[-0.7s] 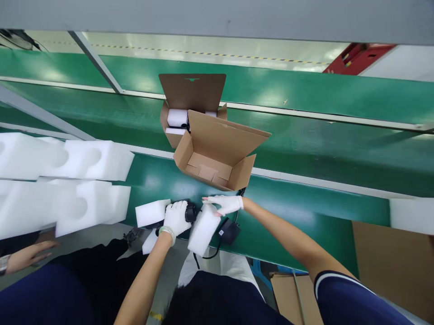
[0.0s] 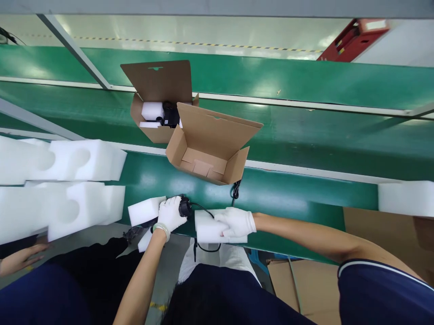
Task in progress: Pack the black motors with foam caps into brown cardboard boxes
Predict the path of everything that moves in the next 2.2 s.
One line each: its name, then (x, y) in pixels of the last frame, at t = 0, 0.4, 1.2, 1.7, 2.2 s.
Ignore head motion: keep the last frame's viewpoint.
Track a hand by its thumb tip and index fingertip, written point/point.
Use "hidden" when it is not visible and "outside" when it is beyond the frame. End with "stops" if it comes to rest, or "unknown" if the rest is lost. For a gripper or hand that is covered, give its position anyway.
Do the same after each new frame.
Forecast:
white foam cap with cable hole: (218, 227) (219, 229) (219, 206) (230, 226) (261, 216)
right hand: (222, 234)/(217, 223) (218, 230)/(217, 217) (209, 215)/(213, 203) (219, 226)/(225, 216) (244, 212)/(248, 207)

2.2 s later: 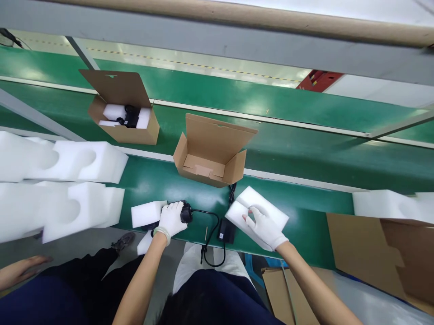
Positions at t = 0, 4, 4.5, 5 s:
black motor with cable: (180, 214) (183, 210) (186, 213) (191, 218)
white foam cap with cable hole: (256, 218) (204, 208) (207, 206) (210, 204)
white U-shaped foam cap: (149, 219) hidden hidden (182, 213)
right hand: (242, 213)/(244, 210) (205, 199)/(203, 197) (218, 222)/(212, 225) (206, 221)/(203, 226)

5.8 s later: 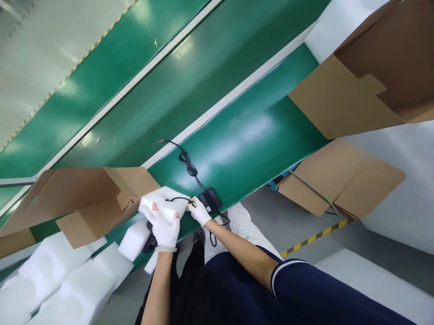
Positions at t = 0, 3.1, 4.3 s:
black motor with cable: (152, 237) (81, 223) (109, 209)
white foam cap with cable hole: (163, 205) (116, 187) (124, 180)
white U-shaped foam cap: (136, 244) (91, 216) (108, 203)
left hand: (175, 211)/(152, 202) (59, 241)/(53, 229) (182, 233)/(177, 217)
right hand: (187, 204)/(189, 202) (125, 202)/(108, 190) (209, 201)/(191, 192)

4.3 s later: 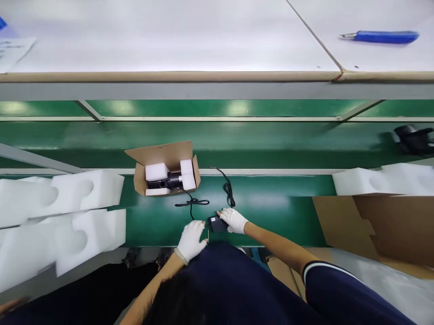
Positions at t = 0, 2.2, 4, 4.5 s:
black power adapter with cord: (218, 223) (157, 171) (171, 169) (173, 173)
left hand: (204, 239)/(204, 224) (158, 175)/(159, 169) (175, 176)/(170, 169) (175, 192)/(172, 192)
right hand: (231, 228)/(219, 212) (165, 165)/(172, 176) (186, 185)/(186, 183) (180, 180)/(173, 167)

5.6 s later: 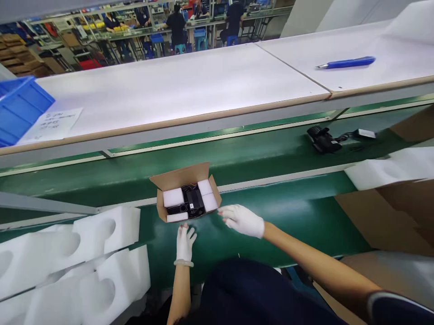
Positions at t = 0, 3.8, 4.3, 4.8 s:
brown fold-up cardboard box: hidden hidden outside (278, 274)

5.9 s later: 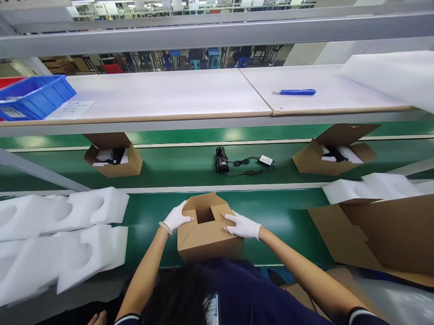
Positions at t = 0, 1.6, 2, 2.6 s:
brown fold-up cardboard box: (209, 229) (173, 214) (172, 225) (167, 205)
left hand: (194, 216)/(190, 200) (131, 221)/(137, 211) unknown
right hand: (227, 224)/(223, 215) (203, 185)/(197, 192) (196, 195)/(196, 200) unknown

